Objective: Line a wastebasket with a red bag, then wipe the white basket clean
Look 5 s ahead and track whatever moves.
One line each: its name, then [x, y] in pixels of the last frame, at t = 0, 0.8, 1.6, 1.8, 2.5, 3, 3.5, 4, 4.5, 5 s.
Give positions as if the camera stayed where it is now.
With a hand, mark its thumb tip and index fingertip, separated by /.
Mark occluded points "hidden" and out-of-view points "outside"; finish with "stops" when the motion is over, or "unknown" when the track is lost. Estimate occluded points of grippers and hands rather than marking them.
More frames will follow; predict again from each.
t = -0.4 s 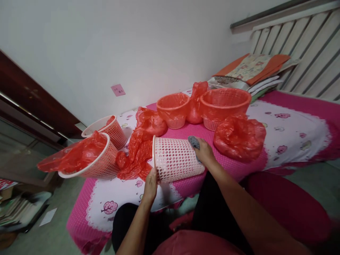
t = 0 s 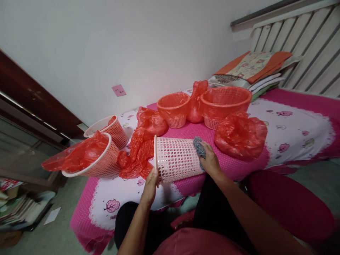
white perforated plastic wastebasket: [177, 159] [189, 164] [178, 164] [176, 162] [172, 151] [173, 153] [175, 151] [176, 150] [178, 154] [174, 156]
gray cleaning cloth: [199, 147] [171, 157] [194, 143] [200, 151] [200, 146] [197, 157] [193, 156] [195, 145] [217, 155] [179, 146]
left hand: [157, 167]/[163, 168] [155, 159]/[159, 162] [154, 158]/[158, 164] [155, 152]/[157, 159] [162, 159]/[162, 159] [200, 173]/[197, 159] [178, 173]/[180, 166] [166, 156]/[166, 143] [167, 152]/[170, 141] [171, 152]/[174, 147]
right hand: [202, 155]/[197, 141] [171, 172]/[160, 160] [193, 146]/[190, 141] [202, 159]/[198, 144] [197, 151]/[194, 143] [195, 157]/[193, 154] [195, 166]/[190, 151] [197, 149]/[191, 140] [219, 151]/[219, 151] [175, 168]/[174, 147]

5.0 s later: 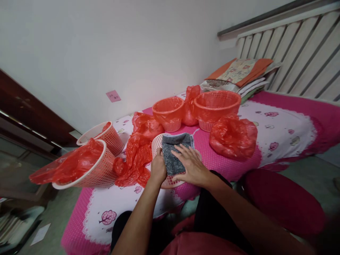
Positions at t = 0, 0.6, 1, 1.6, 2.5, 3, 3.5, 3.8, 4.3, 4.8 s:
gray cleaning cloth: [176, 151] [179, 147] [180, 147] [181, 148] [179, 150] [179, 151] [182, 152] [184, 153] [186, 159] [184, 146]
left hand: [168, 157]/[171, 151] [165, 160]/[170, 153] [165, 161]/[170, 155] [164, 160]/[170, 150] [161, 163]/[166, 152] [157, 166]/[162, 154] [152, 170]/[156, 157] [150, 171]/[154, 159] [148, 173]/[150, 161] [158, 167]/[151, 154]
right hand: [173, 172]/[171, 151] [172, 156]/[164, 150] [174, 151]/[168, 149] [179, 150]/[173, 149] [183, 153]/[177, 147] [182, 154]/[178, 148] [185, 157]/[179, 150] [186, 159]/[182, 152] [188, 163]/[185, 158] [190, 152]/[180, 144]

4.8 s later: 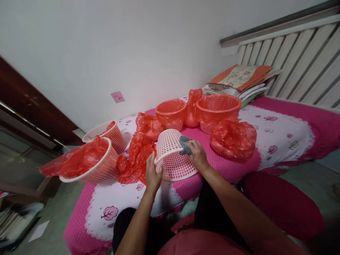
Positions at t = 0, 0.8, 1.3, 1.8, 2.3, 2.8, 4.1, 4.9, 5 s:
gray cleaning cloth: [185, 145] [177, 149] [184, 147] [183, 148] [186, 149] [188, 153] [190, 152] [182, 149] [182, 149]
left hand: [161, 164]/[154, 152] [162, 155]/[167, 146] [164, 154]/[169, 146] [162, 156]/[168, 147] [159, 158]/[166, 147] [157, 160]/[163, 148] [154, 166]/[153, 158] [162, 157]/[168, 145] [161, 157]/[168, 146]
right hand: [191, 151]/[182, 143] [172, 161]/[169, 148] [173, 155]/[169, 151] [178, 154]/[174, 146] [183, 153]/[184, 146] [184, 154]/[186, 151] [188, 154]/[187, 150] [175, 157]/[174, 141] [174, 155]/[173, 144]

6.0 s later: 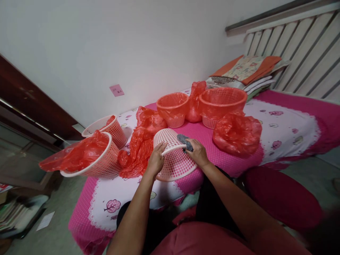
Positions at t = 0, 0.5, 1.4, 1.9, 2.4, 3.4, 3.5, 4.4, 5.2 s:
gray cleaning cloth: [185, 142] [191, 148] [192, 163] [183, 139] [182, 144] [183, 144] [183, 143] [188, 143] [194, 151]
left hand: [160, 156]/[167, 143] [159, 156]/[165, 144] [157, 158]/[159, 146] [167, 155]/[168, 140] [161, 155]/[167, 142] [171, 151]/[177, 143] [171, 150]/[177, 143] [166, 155]/[170, 141] [164, 155]/[170, 141]
right hand: [186, 148]/[184, 141] [189, 149]/[190, 144] [189, 154]/[190, 155] [185, 145]/[183, 142] [178, 149]/[173, 139] [175, 145]/[166, 140] [176, 145]/[167, 140] [186, 145]/[185, 141] [192, 148]/[195, 147]

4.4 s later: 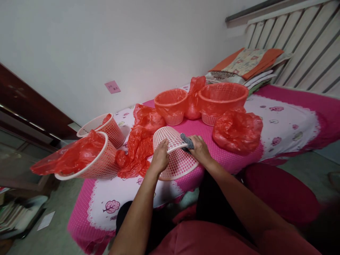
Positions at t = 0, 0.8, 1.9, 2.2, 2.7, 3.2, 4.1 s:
white perforated plastic wastebasket: [173, 153] [173, 153] [171, 154] [173, 153] [170, 156] [166, 151] [172, 155]
gray cleaning cloth: [188, 142] [193, 149] [194, 143] [194, 142] [185, 153] [183, 148] [181, 147]
left hand: [165, 154]/[169, 140] [163, 155]/[168, 140] [158, 159]/[161, 143] [162, 163]/[160, 147] [159, 157]/[166, 144] [164, 155]/[170, 148] [168, 155]/[177, 146]
right hand: [185, 144]/[184, 140] [192, 147]/[195, 146] unknown

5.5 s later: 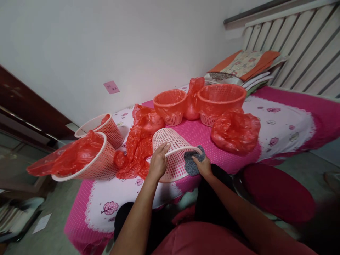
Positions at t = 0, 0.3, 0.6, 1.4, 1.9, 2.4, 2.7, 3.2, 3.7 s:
white perforated plastic wastebasket: [173, 154] [174, 155] [172, 155] [168, 151] [165, 155] [166, 155] [167, 156] [167, 153] [169, 159]
gray cleaning cloth: [193, 160] [192, 163] [191, 164] [192, 162] [190, 163] [190, 161] [191, 162] [194, 159] [216, 144]
left hand: [163, 158]/[171, 144] [163, 157]/[171, 144] [162, 157]/[168, 145] [148, 158]/[146, 152] [152, 174]/[147, 163] [156, 172]/[151, 162] [158, 178]/[156, 170] [166, 181]/[162, 171] [168, 187]/[160, 172]
right hand: [193, 156]/[197, 150] [193, 159]/[194, 156] [191, 160]/[192, 160] [192, 156]/[191, 155] [189, 160]/[191, 156] [190, 156]/[192, 153] [191, 157]/[192, 155] [197, 152]/[194, 152] [216, 144]/[217, 139]

